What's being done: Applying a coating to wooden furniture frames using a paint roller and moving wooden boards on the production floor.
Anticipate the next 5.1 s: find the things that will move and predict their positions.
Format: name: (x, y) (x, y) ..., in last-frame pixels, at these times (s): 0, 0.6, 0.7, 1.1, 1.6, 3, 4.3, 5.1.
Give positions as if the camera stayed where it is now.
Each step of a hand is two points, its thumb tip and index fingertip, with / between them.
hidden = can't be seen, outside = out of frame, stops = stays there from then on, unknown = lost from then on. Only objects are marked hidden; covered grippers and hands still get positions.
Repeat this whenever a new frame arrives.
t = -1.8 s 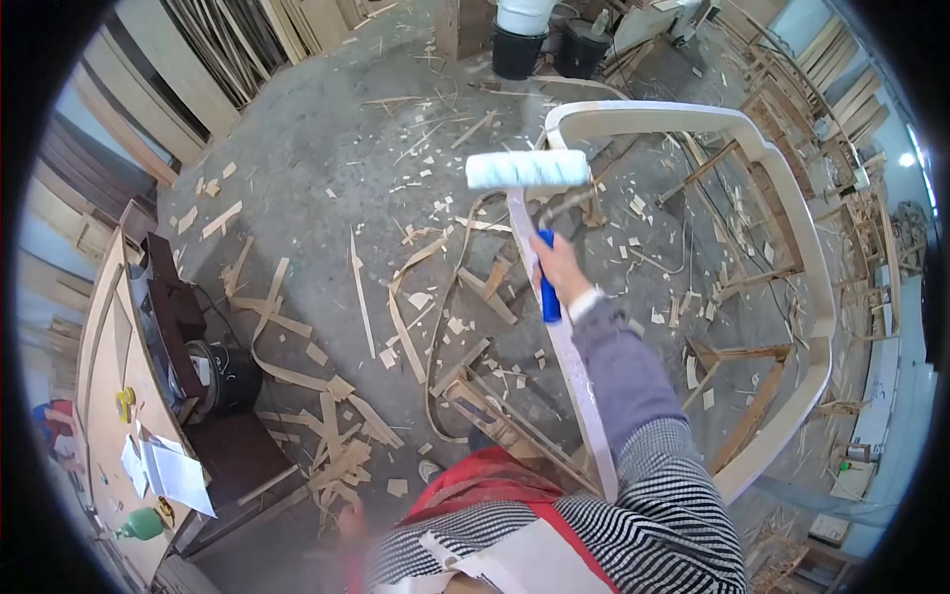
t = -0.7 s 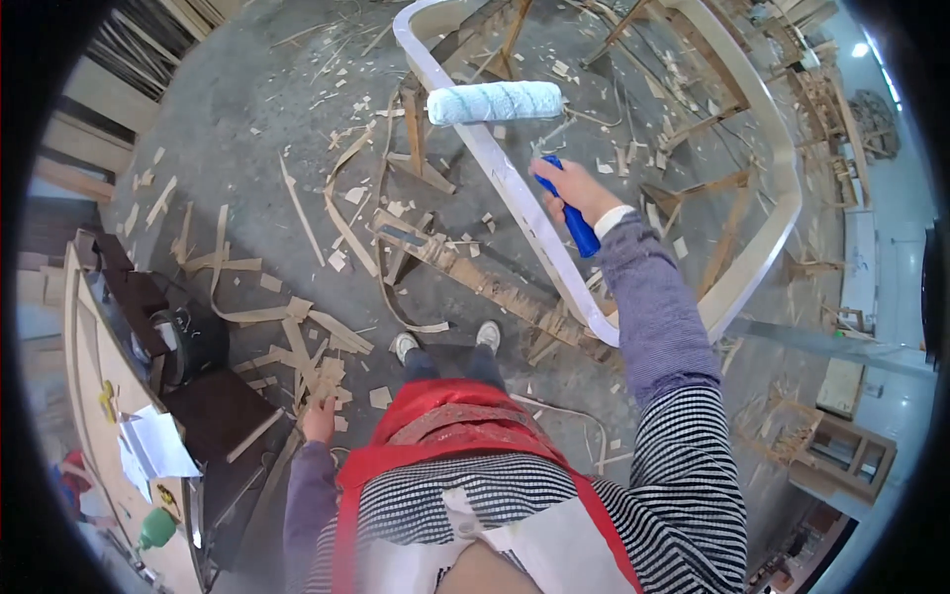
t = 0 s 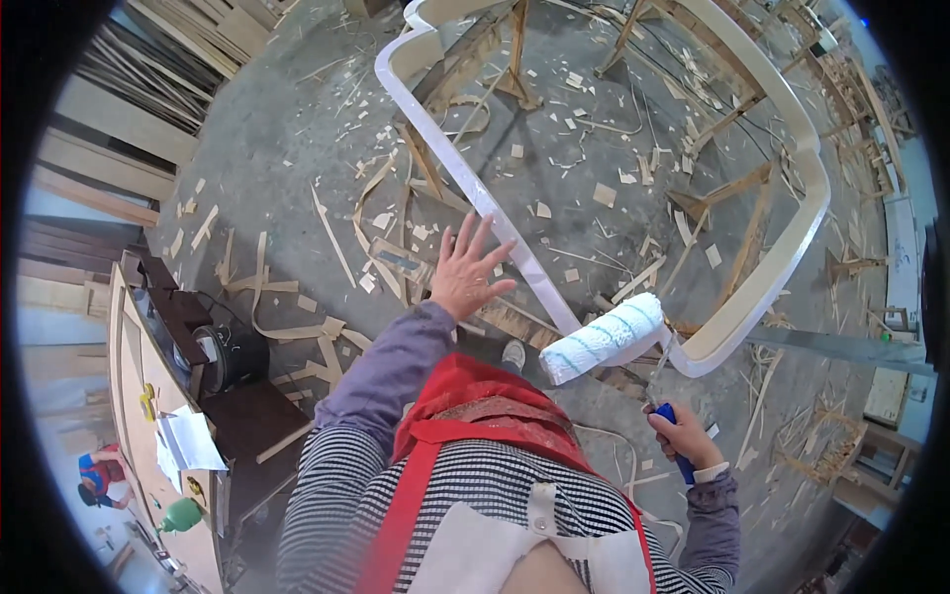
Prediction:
white paint roller with blue handle: (603, 339) (584, 303) (572, 298) (505, 204) (368, 50) (682, 347) (775, 329) (630, 342)
left hand: (508, 280)/(504, 238) (479, 230)/(481, 193) (467, 210)/(468, 175) (417, 127)/(417, 101) (328, 99)/(330, 87) (568, 366)/(570, 325) (659, 360)/(670, 318) (543, 358)/(568, 319)
right hand: (653, 422)/(650, 418) (637, 384)/(638, 381) (631, 372)/(634, 370) (554, 266)/(565, 274) (397, 84)/(411, 97) (747, 381)/(755, 374) (799, 349)/(813, 344) (705, 385)/(711, 384)

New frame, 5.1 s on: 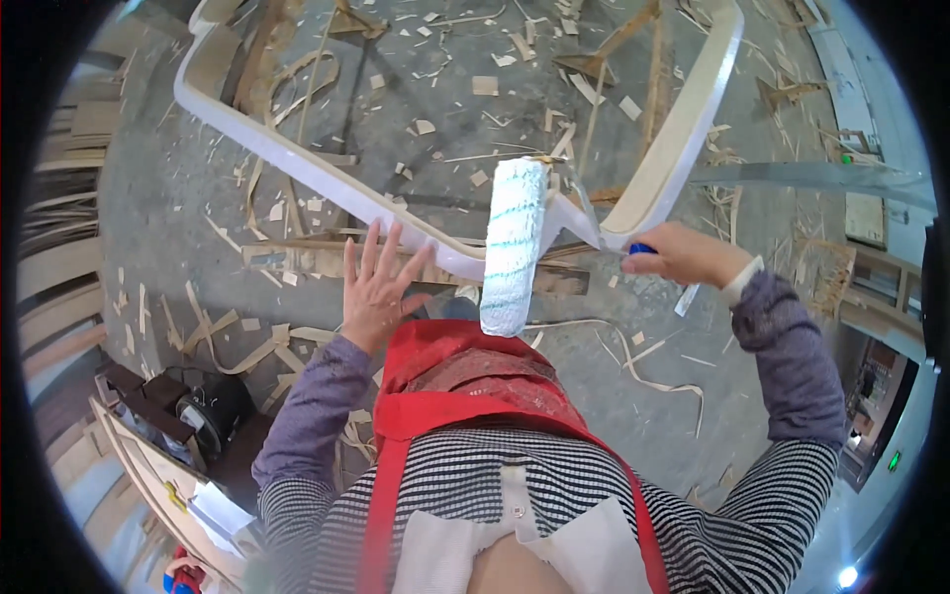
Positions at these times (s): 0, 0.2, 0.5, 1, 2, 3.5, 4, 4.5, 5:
white paint roller with blue handle: (514, 247) (513, 249) (414, 208) (227, 96) (578, 271) (560, 291) (616, 265) (731, 185) (743, 171)
left hand: (426, 300)/(429, 247) (382, 270)/(385, 217) (310, 210)/(305, 159) (212, 149)/(199, 115) (313, 194)/(295, 153) (454, 266)/(467, 254) (386, 261)/(404, 234) (538, 281)/(558, 240) (675, 246)/(677, 203)
right hand: (633, 272)/(646, 265) (611, 293)/(622, 290) (526, 275)/(542, 277) (264, 121)/(293, 127) (631, 392)/(635, 372) (500, 390)/(502, 380) (547, 341)/(541, 337) (695, 235)/(683, 246) (713, 231)/(705, 239)

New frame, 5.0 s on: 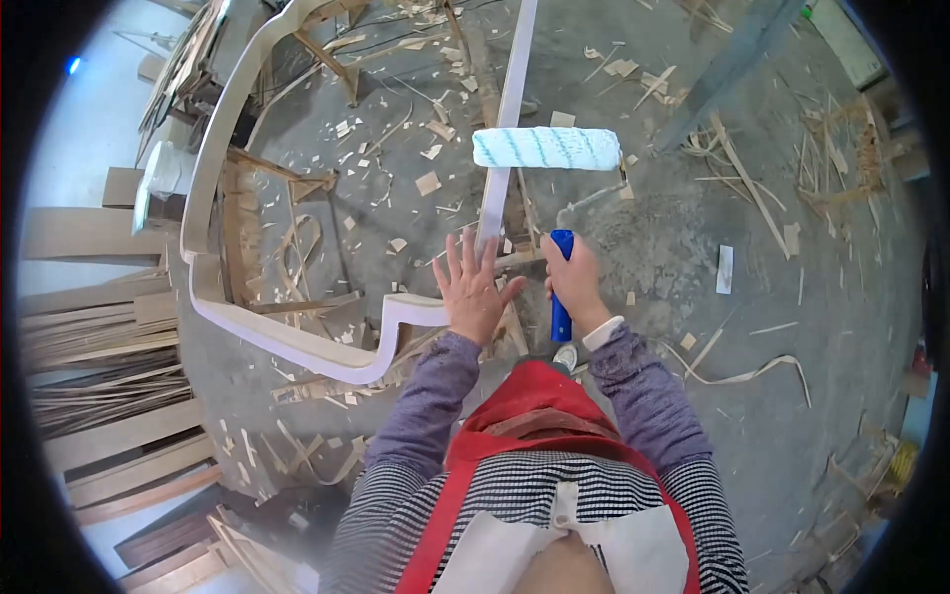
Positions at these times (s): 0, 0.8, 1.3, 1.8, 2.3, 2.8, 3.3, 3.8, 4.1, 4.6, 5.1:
white paint roller with blue handle: (546, 148) (547, 30) outside outside outside outside outside outside (270, 5) (263, 12) (263, 20)
left hand: (520, 282)/(494, 241) (547, 198)/(501, 168) (564, 79)/(514, 61) outside outside outside outside outside outside outside outside
right hand: (545, 242)/(551, 254) (556, 86)/(560, 98) outside outside outside outside outside outside outside outside outside

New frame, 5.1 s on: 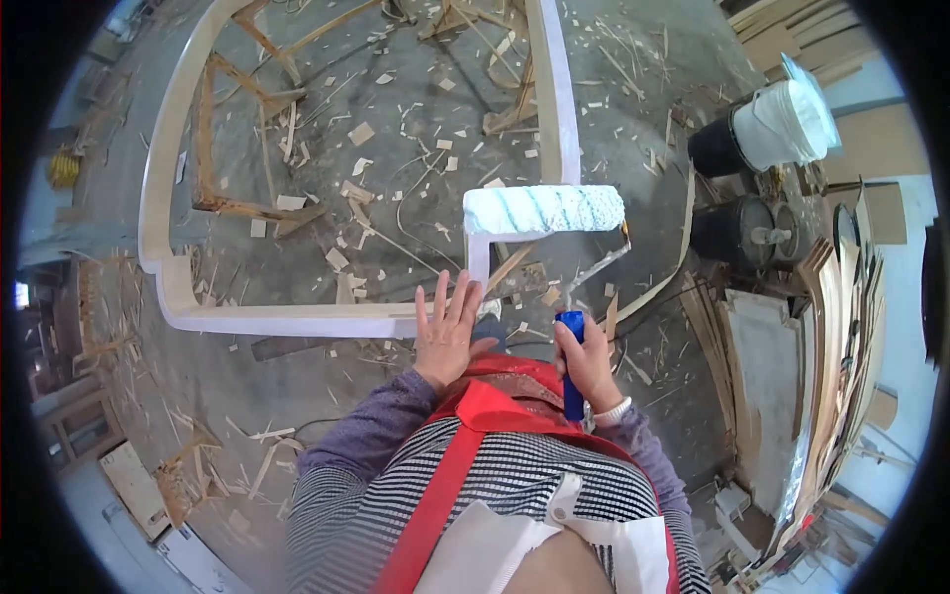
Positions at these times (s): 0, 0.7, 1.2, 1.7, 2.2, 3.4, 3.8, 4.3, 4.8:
white paint roller with blue handle: (543, 209) (605, 61) outside outside outside outside outside outside outside
left hand: (494, 343)/(475, 285) (571, 255)/(528, 207) (607, 162)/(565, 127) unknown
right hand: (562, 329)/(560, 319) (624, 145)/(627, 153) (598, 47)/(603, 59) outside outside outside outside outside outside

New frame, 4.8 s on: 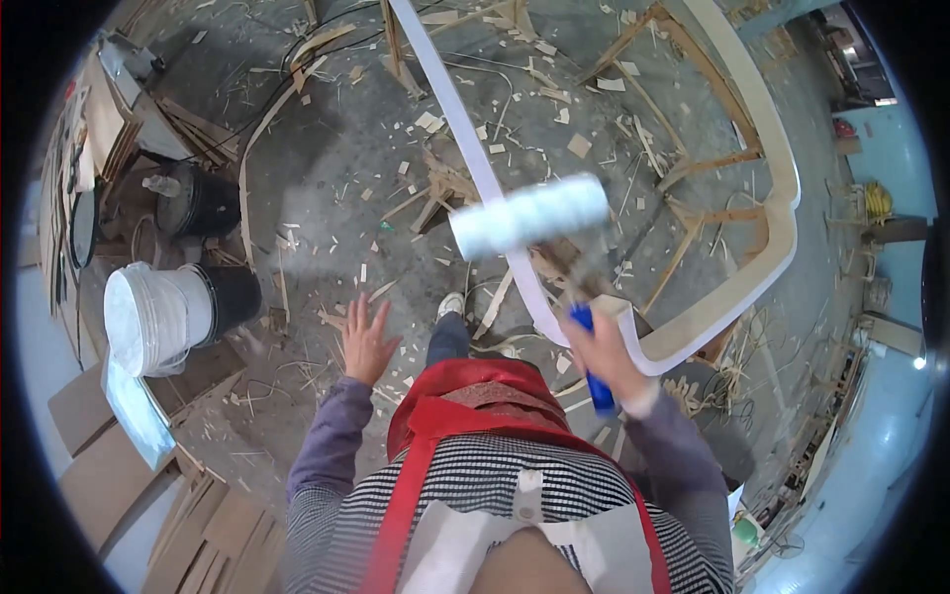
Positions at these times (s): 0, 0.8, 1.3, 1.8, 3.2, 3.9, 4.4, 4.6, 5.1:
white paint roller with blue handle: (530, 217) (643, 347) (662, 365) (552, 317) (708, 390) (706, 403) (700, 399) (725, 378) (785, 324)
left hand: (396, 340)/(386, 299) (500, 400)/(494, 373) (498, 423)/(486, 400) (494, 423)/(479, 402) (616, 415)/(624, 383) (654, 411)/(662, 384) (653, 409)/(667, 382) (639, 420)/(654, 391) (542, 456)/(553, 429)
right hand: (563, 319)/(567, 324) (701, 390)/(701, 384) (715, 408)/(712, 400) (638, 366)/(636, 354) (752, 423)/(754, 409) (711, 477)/(709, 465) (687, 474)/(681, 464) (698, 436)/(690, 433) (759, 335)/(750, 340)

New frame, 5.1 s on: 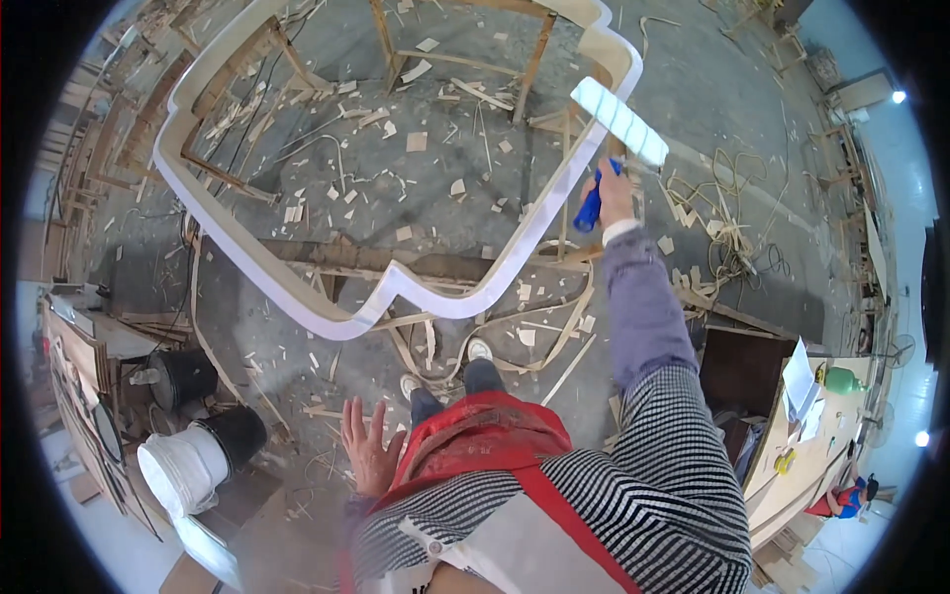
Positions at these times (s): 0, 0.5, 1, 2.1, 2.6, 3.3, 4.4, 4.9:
white paint roller with blue handle: (619, 122) (500, 347) (608, 158) (541, 296) (503, 319) (368, 312) (538, 247) (334, 311)
left hand: (402, 437)/(382, 405) (392, 415)/(387, 385) (413, 388)/(405, 359) (429, 438)/(419, 415) (407, 477)/(392, 458) (455, 476)/(430, 468) (474, 441)/(456, 429) (478, 478)/(459, 472)
right hand: (599, 161)/(594, 174) (509, 436)/(509, 447) (578, 219)/(574, 234) (572, 386)/(566, 388) (605, 382)/(595, 371) (453, 260)/(459, 253) (644, 212)/(631, 211) (434, 281)/(434, 279)

